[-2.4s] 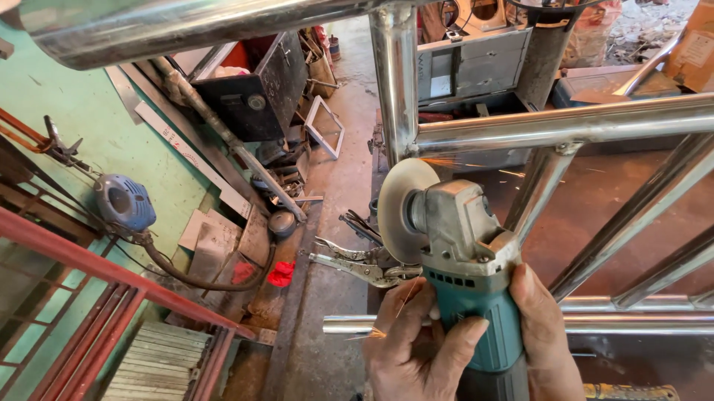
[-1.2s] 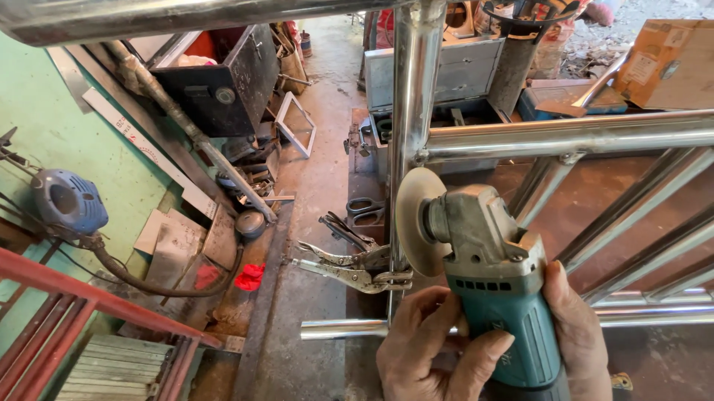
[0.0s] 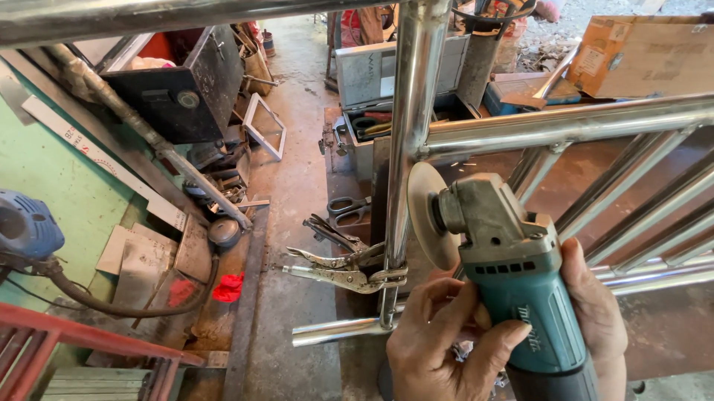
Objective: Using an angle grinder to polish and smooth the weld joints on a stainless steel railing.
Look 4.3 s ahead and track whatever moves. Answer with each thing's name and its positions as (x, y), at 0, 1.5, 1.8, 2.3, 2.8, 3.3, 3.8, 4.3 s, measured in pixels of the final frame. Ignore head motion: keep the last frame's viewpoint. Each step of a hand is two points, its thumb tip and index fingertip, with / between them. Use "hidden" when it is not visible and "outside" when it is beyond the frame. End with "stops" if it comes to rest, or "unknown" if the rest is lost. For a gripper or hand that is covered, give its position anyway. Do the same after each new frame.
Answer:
teal angle grinder: (508, 265) (463, 281) (462, 287) (429, 261) (446, 256) (547, 310) (567, 280) (556, 272)
left hand: (520, 328)/(487, 287) (424, 326)/(413, 287) (402, 316)/(411, 281) (369, 285)/(405, 248) (387, 285)/(416, 246) (543, 341)/(535, 296) (569, 304)/(558, 269) (546, 292)/(542, 258)
right hand: (577, 253)/(530, 246) (546, 292)/(514, 267) (533, 313)/(530, 293) (427, 302)/(461, 261) (453, 300)/(474, 264) (567, 337)/(537, 304) (580, 303)/(555, 272) (575, 306)/(551, 274)

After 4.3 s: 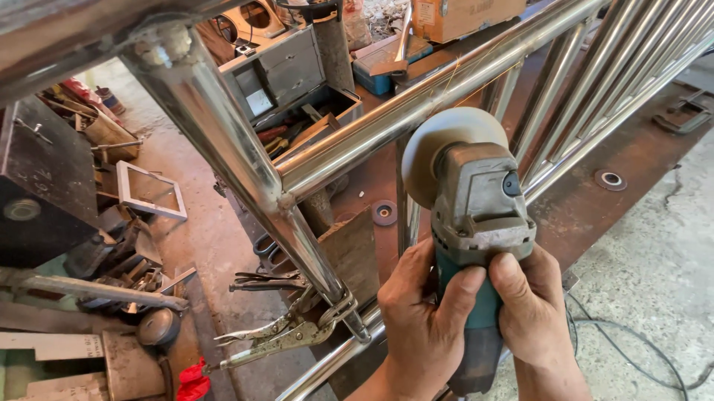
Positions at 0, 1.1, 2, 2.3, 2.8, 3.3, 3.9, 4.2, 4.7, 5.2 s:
teal angle grinder: (477, 239) (472, 248) stops
left hand: (478, 270)/(462, 235) (466, 282)/(456, 247) (461, 285)/(446, 247) (464, 281)/(447, 242) (462, 284)/(452, 248) (459, 277)/(448, 246) (461, 279)/(451, 241) (459, 276)/(448, 236) stops
right hand: (504, 259)/(475, 236) (500, 266)/(477, 243) (500, 269)/(474, 243) (501, 269)/(477, 243) (497, 271)/(472, 243) (493, 272)/(465, 253) (489, 280)/(464, 254) (493, 276)/(465, 258) (500, 274)/(473, 257) (491, 275)/(462, 258)

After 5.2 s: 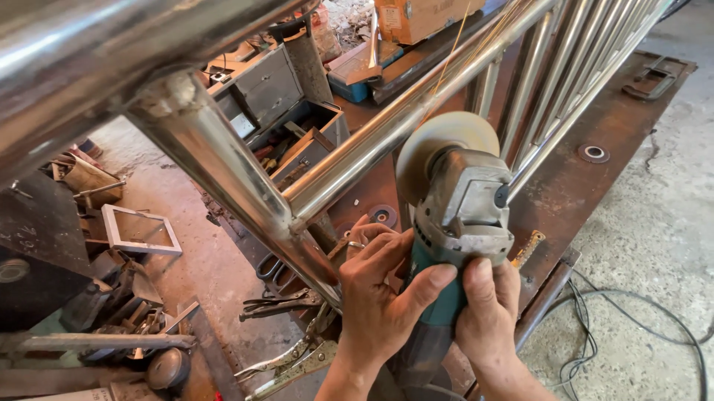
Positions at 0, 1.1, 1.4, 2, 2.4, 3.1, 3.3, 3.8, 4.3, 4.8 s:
teal angle grinder: (457, 243) (451, 252) (473, 252) (500, 217) (492, 218) (472, 230) (476, 227) (482, 225) (474, 233) (479, 234)
left hand: (449, 271)/(432, 235) (425, 277)/(430, 247) (455, 282)/(451, 244) (519, 248)/(491, 216) (510, 245)/(478, 211) (472, 263)/(460, 226) (470, 263)/(461, 225) (477, 260)/(469, 225) (479, 265)/(465, 230) (483, 268)/(473, 233)
right hand: (480, 264)/(451, 252) (473, 276)/(454, 254) (510, 282)/(501, 252) (520, 249)/(488, 218) (512, 244)/(481, 222) (503, 258)/(480, 229) (517, 258)/(514, 233) (522, 259)/(519, 228) (496, 266)/(472, 237) (508, 269)/(488, 231)

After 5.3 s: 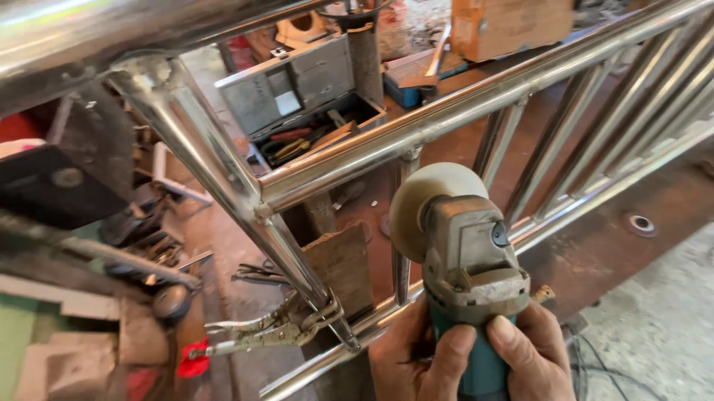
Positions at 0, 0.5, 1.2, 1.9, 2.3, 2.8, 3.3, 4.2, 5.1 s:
teal angle grinder: (469, 285) (473, 270) (510, 271) (480, 271) (479, 247) (483, 255) (480, 259) (470, 276) (460, 278)
left hand: (468, 335)/(461, 285) (512, 314)/(480, 275) (440, 275)/(418, 250) (485, 305)/(475, 285) (535, 307)/(484, 259) (521, 318)/(478, 270) (479, 327)/(453, 274) (437, 345)/(436, 294) (402, 352)/(417, 289)
right hand: (506, 337)/(500, 295) (501, 297)/(474, 262) (550, 318)/(508, 280) (525, 304)/(488, 270) (512, 257)/(492, 243) (521, 283)/(496, 250) (527, 302)/(508, 256) (503, 331)/(495, 276) (506, 341)/(501, 286)

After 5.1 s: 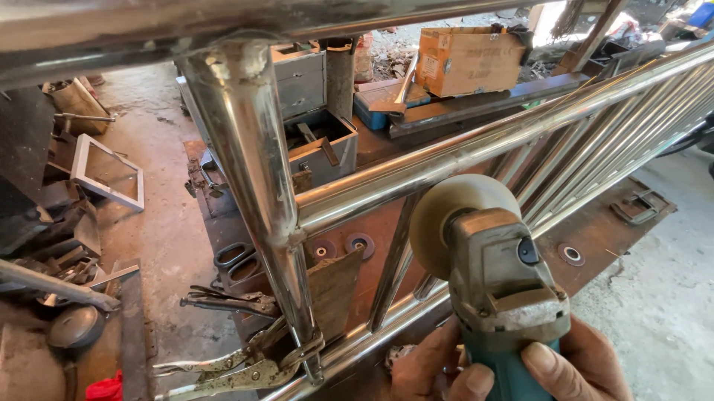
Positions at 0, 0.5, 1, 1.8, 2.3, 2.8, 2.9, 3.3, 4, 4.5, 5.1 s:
teal angle grinder: (502, 299) (494, 304) (494, 307) (569, 281) (558, 256) (570, 251) (563, 255) (557, 256) (558, 257) (568, 255) (559, 256)
left hand: (479, 376)/(476, 310) (460, 373)/(467, 315) (451, 381)/(456, 319) (639, 315)/(600, 273) (639, 281)/(601, 245) (647, 276)/(605, 237) (647, 279)/(607, 236) (644, 281)/(603, 238) (655, 282)/(606, 237) (654, 283)/(606, 239) (645, 286)/(608, 244)
right hand: (539, 358)/(521, 305) (526, 367)/(511, 313) (512, 375)/(499, 320) (575, 306)/(545, 288) (555, 270)/(522, 255) (567, 270)/(532, 252) (560, 275)/(529, 258) (557, 283)/(530, 261) (558, 286)/(528, 263) (571, 279)/(536, 257) (561, 277)/(530, 259)

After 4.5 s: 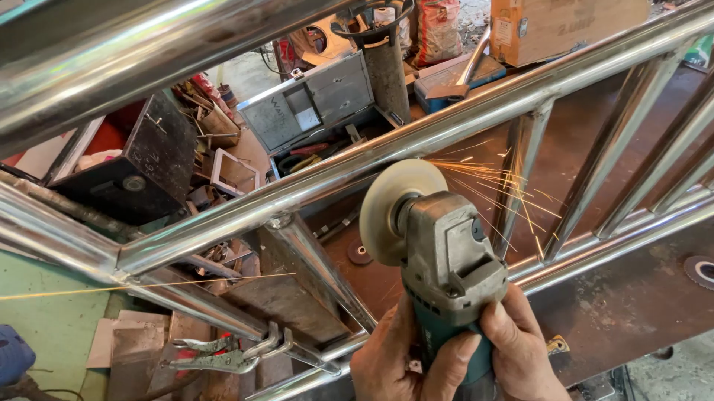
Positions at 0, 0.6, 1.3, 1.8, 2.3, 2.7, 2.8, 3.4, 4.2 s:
teal angle grinder: (450, 285) (455, 284) (459, 288) (462, 287) (467, 286) (471, 287) (469, 286) (473, 287) (474, 291)
left hand: (470, 341)/(430, 276) (473, 342)/(438, 282) (461, 343)/(437, 287) (460, 348)/(417, 277) (459, 353)/(425, 287) (450, 354)/(434, 302) (449, 356)/(428, 294) (451, 359)/(422, 289) (453, 361)/(428, 296)
right hand: (490, 312)/(467, 279) (498, 307)/(477, 280) (516, 296)/(495, 271) (527, 295)/(506, 271) (536, 291)/(507, 263) (546, 290)/(516, 265) (545, 290)/(517, 265) (555, 296)/(525, 274) (548, 300)/(521, 270)

